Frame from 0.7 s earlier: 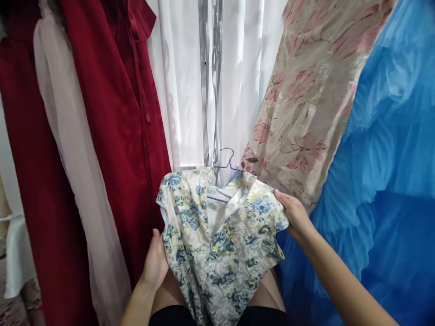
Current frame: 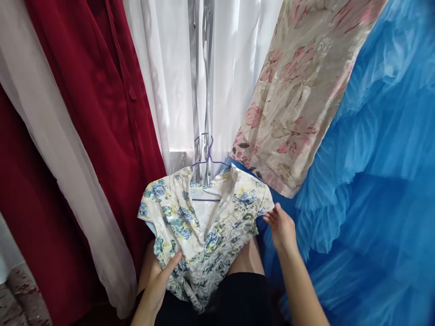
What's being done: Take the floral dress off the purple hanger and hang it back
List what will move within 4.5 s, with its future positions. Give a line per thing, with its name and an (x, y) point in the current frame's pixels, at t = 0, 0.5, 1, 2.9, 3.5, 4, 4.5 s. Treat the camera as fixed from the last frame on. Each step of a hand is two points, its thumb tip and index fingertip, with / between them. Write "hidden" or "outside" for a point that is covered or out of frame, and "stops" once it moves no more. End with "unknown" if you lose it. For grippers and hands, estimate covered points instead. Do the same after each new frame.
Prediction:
white dress with blue floral print: (203, 234) (198, 228) (207, 226) (213, 224) (234, 226) (229, 273) (219, 265)
left hand: (183, 249)/(176, 237) (198, 259)/(191, 245) (214, 254)/(210, 248) (163, 215)/(163, 216) (210, 218)/(213, 219) (226, 242)/(231, 246) unknown
right hand: (275, 207)/(271, 211) (213, 233)/(215, 246) (217, 245)/(219, 256) (221, 219)/(218, 224) (254, 231)/(255, 233) (243, 253)/(222, 252) (245, 245)/(246, 242)

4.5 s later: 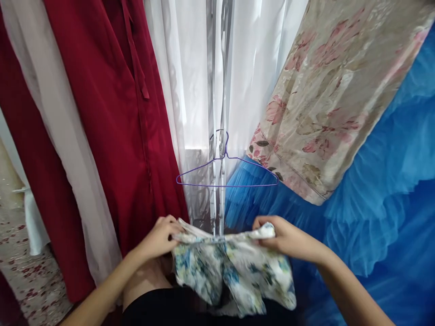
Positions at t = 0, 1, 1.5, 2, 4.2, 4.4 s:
white dress with blue floral print: (231, 270) (230, 228) (229, 233) (218, 230) (207, 231) (205, 229)
purple wire hanger: (226, 167) (230, 165) (223, 165) (221, 166) (216, 171) (209, 170)
right hand: (261, 254)/(261, 249) (267, 188)/(273, 173) unknown

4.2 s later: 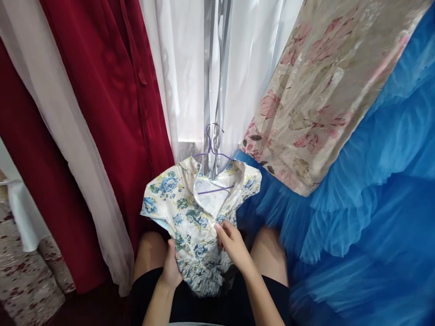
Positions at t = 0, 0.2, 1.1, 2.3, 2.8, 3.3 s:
white dress with blue floral print: (200, 222) (199, 220) (202, 217) (206, 212) stops
purple wire hanger: (212, 161) (203, 160) (213, 161) stops
right hand: (218, 226)/(221, 237) (215, 225)/(217, 235) (216, 228)/(217, 236) (221, 237)/(224, 243) (217, 233)/(219, 244) (216, 162)/(216, 170)

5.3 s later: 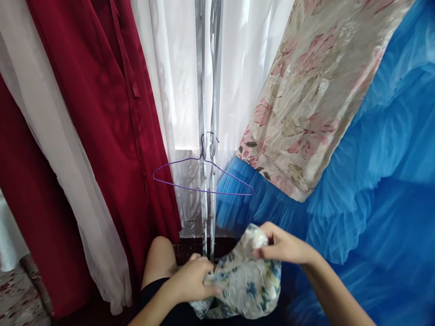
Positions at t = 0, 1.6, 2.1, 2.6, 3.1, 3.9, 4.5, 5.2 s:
white dress with blue floral print: (241, 281) (208, 233) (207, 213) (142, 277) (217, 227) (205, 231) (212, 219) (212, 215)
purple wire hanger: (203, 169) (202, 166) (190, 148) (144, 203) (233, 155) (217, 169) (217, 165) (217, 165)
left hand: (220, 287)/(210, 279) (175, 160)/(170, 171) (176, 156)/(169, 164) (185, 166)/(180, 195) (158, 202)/(179, 199) (193, 260)/(191, 247) (200, 247)/(195, 241) (215, 249)/(222, 248)
right hand: (256, 254)/(265, 256) (246, 179)/(240, 189) (249, 154)/(242, 163) (222, 207)/(217, 204) (274, 185)/(272, 184) (249, 231)/(246, 237) (216, 239)/(214, 250) (218, 172)/(215, 177)

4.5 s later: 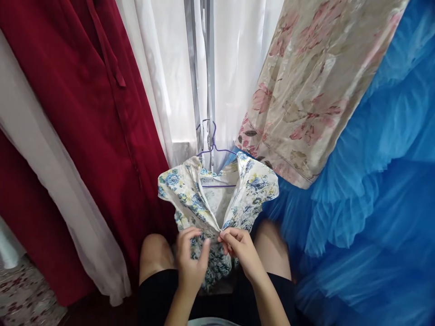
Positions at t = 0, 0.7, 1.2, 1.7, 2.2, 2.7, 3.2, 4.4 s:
white dress with blue floral print: (214, 213) (215, 209) (219, 216) (221, 209) (237, 228) (239, 270) (210, 234) (197, 228)
left hand: (204, 242)/(199, 237) (219, 242)/(226, 241) (222, 165)/(223, 168) (167, 199)/(167, 206) (226, 212)/(228, 214) (232, 248)/(234, 252) (175, 218)/(174, 215) (188, 164)/(187, 158)
right hand: (220, 233)/(218, 244) (218, 164)/(216, 170) (225, 179)/(227, 187) (220, 202)/(218, 209) (259, 218)/(257, 219) (252, 251)/(245, 251) (230, 188)/(226, 176) (220, 193)/(222, 194)

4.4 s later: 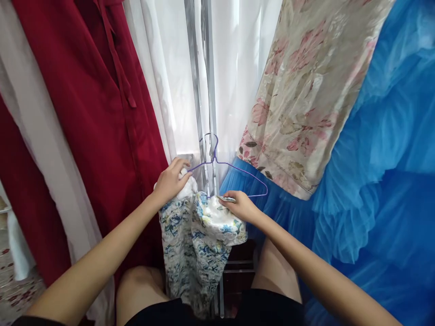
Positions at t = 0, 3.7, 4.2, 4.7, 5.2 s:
white dress with blue floral print: (198, 237) (203, 237) (203, 233) (202, 226) (210, 226)
purple wire hanger: (216, 170) (208, 173) (204, 174) stops
left hand: (190, 175)/(190, 170) (168, 247)/(187, 229) (164, 245)/(150, 242) (222, 248)/(221, 255) (205, 213)/(205, 206)
right hand: (221, 202)/(223, 204) (223, 236)/(223, 242) (225, 244)/(231, 258) (218, 220)/(223, 233) (212, 184)/(214, 192)

